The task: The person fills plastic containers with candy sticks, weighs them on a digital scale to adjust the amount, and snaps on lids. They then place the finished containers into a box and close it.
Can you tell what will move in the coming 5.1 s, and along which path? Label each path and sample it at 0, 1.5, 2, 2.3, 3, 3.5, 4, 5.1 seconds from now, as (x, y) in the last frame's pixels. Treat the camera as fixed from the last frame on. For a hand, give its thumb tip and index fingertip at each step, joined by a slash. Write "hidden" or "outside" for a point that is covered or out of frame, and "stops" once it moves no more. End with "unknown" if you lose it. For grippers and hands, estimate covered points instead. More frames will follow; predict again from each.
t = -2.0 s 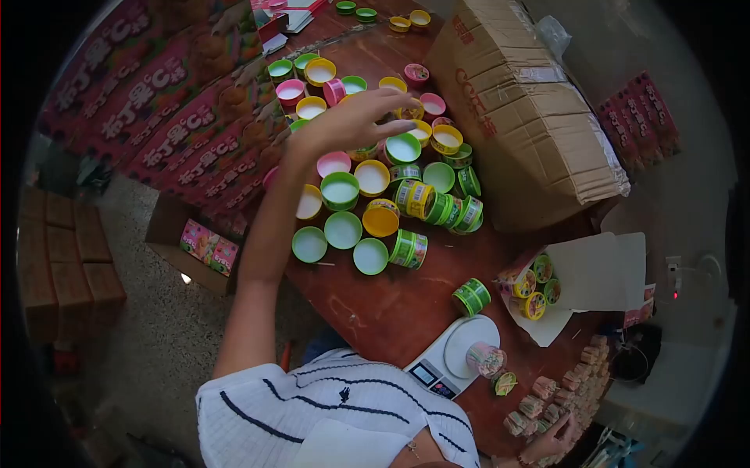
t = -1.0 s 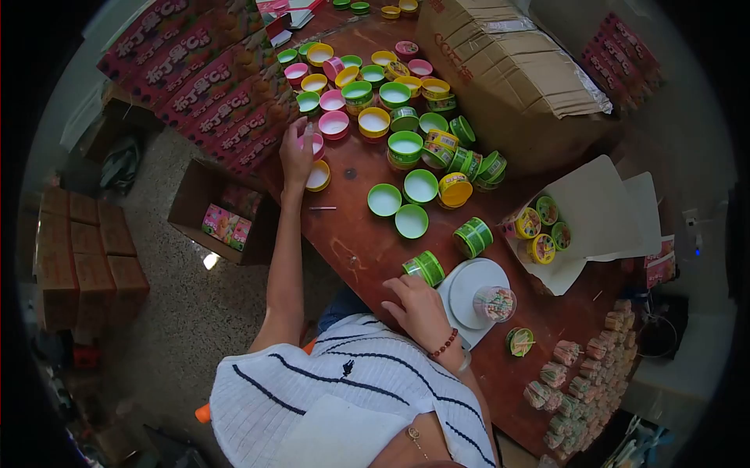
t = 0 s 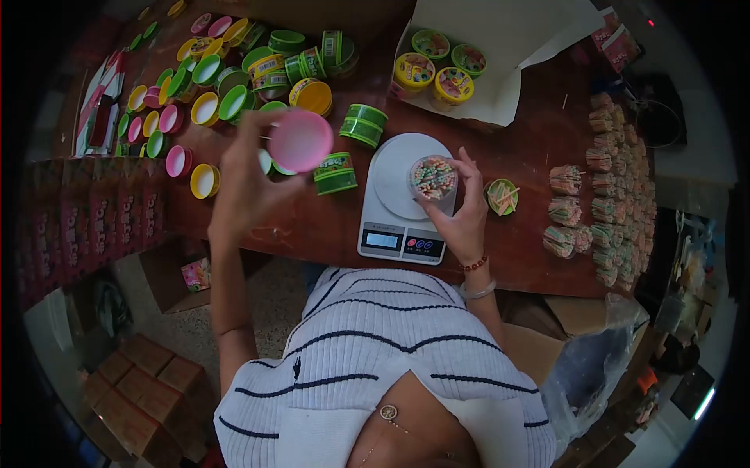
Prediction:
clear cup of candy sticks: (434, 179) (499, 182) (480, 231) (503, 84) (495, 86) stops
pink plastic lid: (300, 140) (480, 167) (491, 219) (502, 71) (499, 81) stops
clear cup of candy sticks: (565, 179) (565, 179) (565, 179) (565, 178) (436, 171) stops
yellow plastic lid: (313, 97) (313, 97) (313, 97) (313, 97) (313, 97) (313, 97) (270, 75) (191, 110)
left hand: (305, 168)/(290, 120) (504, 186)/(501, 142) (503, 226)/(530, 203) (520, 80)/(511, 53) (326, 45)/(324, 29) (198, 131)/(188, 102) (246, 72)/(244, 66) (206, 105)/(177, 116)
right hand: (419, 199)/(452, 157) (546, 195)/(504, 154) (468, 214)/(460, 208) (560, 179)/(591, 165) (420, 195)/(449, 135) (512, 194)/(540, 170) (521, 191)/(531, 174) (526, 197)/(529, 188)

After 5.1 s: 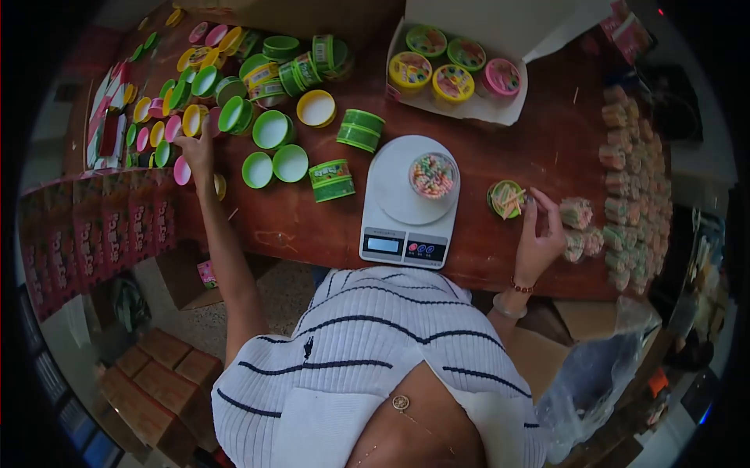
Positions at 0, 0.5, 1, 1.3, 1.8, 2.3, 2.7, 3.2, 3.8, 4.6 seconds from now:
pink plastic lid: (173, 129) (178, 127) (307, 236) (306, 229) (309, 227) (302, 232) stops
small bunch of candy sticks: hidden hidden hidden (501, 190) (509, 180) (492, 205) (425, 166) (428, 177) hidden hidden
left hand: (208, 114)/(181, 125) (192, 125)/(175, 122) (314, 251)/(321, 218) (312, 245)/(318, 208) (313, 229)/(318, 199) (475, 208)/(492, 186) (398, 167)/(418, 144) (418, 176)/(426, 153) (351, 138)/(362, 107) (388, 172)/(405, 153)
right hand: (530, 201)/(534, 192) (523, 213)/(528, 203) (502, 205)/(524, 190) (497, 194)/(505, 189) (506, 198)/(507, 187) (485, 215)/(499, 201) (410, 198)/(446, 154) (405, 193)/(451, 142) (508, 187)/(521, 172) (527, 183)/(532, 173)

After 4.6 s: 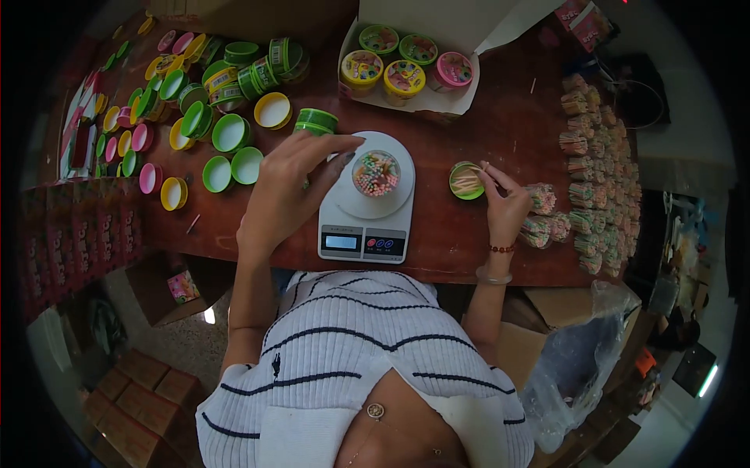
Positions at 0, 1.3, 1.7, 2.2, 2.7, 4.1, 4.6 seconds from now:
pink plastic lid: (256, 228) (256, 228) (256, 228) (256, 228) (258, 229) (239, 211) (238, 210)
small bunch of candy sticks: (468, 178) (329, 155) (358, 172) hidden hidden hidden hidden
thin candy sticks: hidden hidden hidden hidden (458, 176) (388, 156) (365, 160)
left hand: (337, 162)/(352, 142) (315, 162)/(315, 148) (347, 189)/(348, 173) (375, 197)/(400, 164) (269, 247)/(242, 215) (251, 225)/(224, 203) (252, 223)/(224, 202)
right hand: (484, 171)/(489, 161) (357, 201)/(372, 154) (355, 193)/(367, 148) (360, 200)/(399, 138) (441, 183)/(474, 150) (393, 162)/(389, 150) (379, 165)/(376, 152)

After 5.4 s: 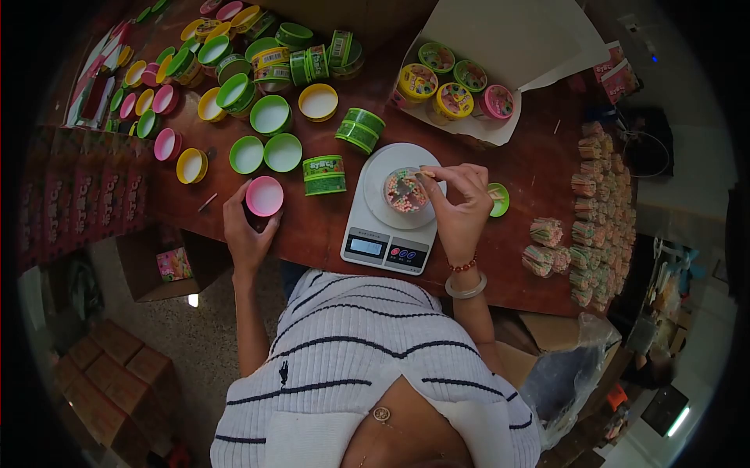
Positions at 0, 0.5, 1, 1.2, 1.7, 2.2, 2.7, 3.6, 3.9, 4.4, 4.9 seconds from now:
clear cup of candy sticks: (407, 191) (407, 191) (407, 191) (407, 191) (407, 191) (407, 191) (407, 191) (405, 192) (418, 189) (457, 223) (461, 253)
pink plastic lid: (257, 199) (253, 201) (236, 199) (235, 197) (242, 196) (242, 195) (245, 196) (280, 207) (401, 186) (452, 213) (459, 238)
thin candy sticks: hidden hidden hidden (493, 198) (471, 193) (441, 187) hidden hidden hidden hidden hidden
right hand: (424, 180)/(428, 168) (472, 190)/(480, 174) (467, 194)/(474, 178) (505, 199)/(507, 190) (491, 207)/(491, 195) (454, 191)/(458, 181) (445, 191)/(455, 171) (388, 210)/(421, 168) (395, 214)/(426, 160) (478, 200)/(444, 184) (496, 180)/(444, 174)

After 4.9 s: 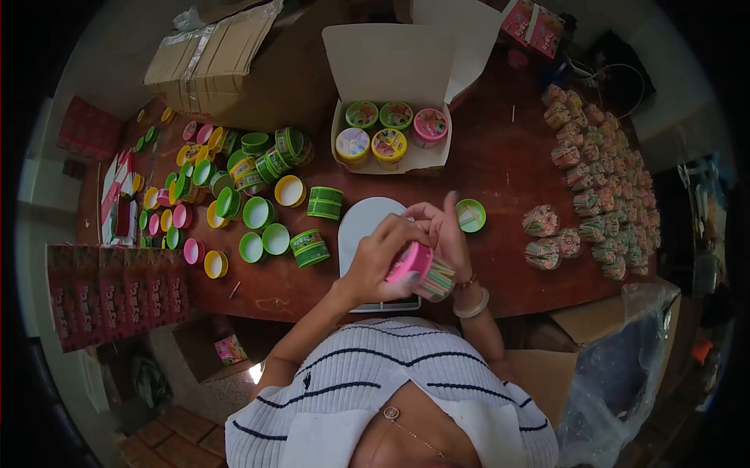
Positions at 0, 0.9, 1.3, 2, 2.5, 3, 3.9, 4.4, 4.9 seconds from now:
clear cup of candy sticks: (431, 277) (397, 215) (418, 234) (405, 226) (428, 229) (390, 157) (428, 141) (415, 157) (415, 157)
pink plastic lid: (409, 266) (370, 208) (390, 234) (380, 217) (406, 224) (365, 146) (422, 127) (411, 152) (411, 152)
left hand: (415, 273)/(415, 237) (379, 201)/(375, 186) (405, 250)/(395, 204) (391, 212)/(382, 190) (421, 236)/(410, 198) (380, 152)/(364, 120) (435, 141)/(425, 110) (341, 123)/(331, 115) (364, 134)/(335, 111)
right hand: (448, 198)/(404, 212) (417, 225)/(411, 191) (437, 221)/(390, 242) (404, 220)/(393, 214) (442, 237)/(425, 213) (431, 137)/(433, 109) (444, 150)/(446, 113) (412, 137)/(425, 107) (399, 144)/(431, 117)

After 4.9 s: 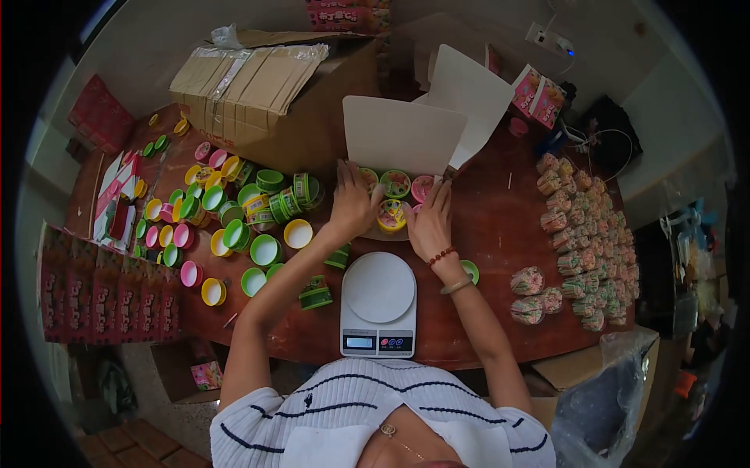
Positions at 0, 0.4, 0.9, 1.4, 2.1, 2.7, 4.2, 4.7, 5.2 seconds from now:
pink printed box with white interior: (465, 121) (465, 121) (465, 121) (465, 121) (465, 121) (465, 121) (465, 121) (441, 132) (435, 203)
left hand: (375, 190)/(352, 164) (353, 171)/(352, 152) (343, 221)/(350, 192) (340, 227)/(335, 213) (359, 224)/(371, 182) (360, 229)/(366, 181) unknown
right hand: (408, 205)/(440, 182) (429, 193)/(441, 169) (433, 242)/(440, 205) (437, 234)/(441, 213) (420, 234)/(419, 205) (413, 237)/(430, 191) (93, 258)/(79, 233) (453, 176)/(452, 163) (520, 283)/(543, 256)

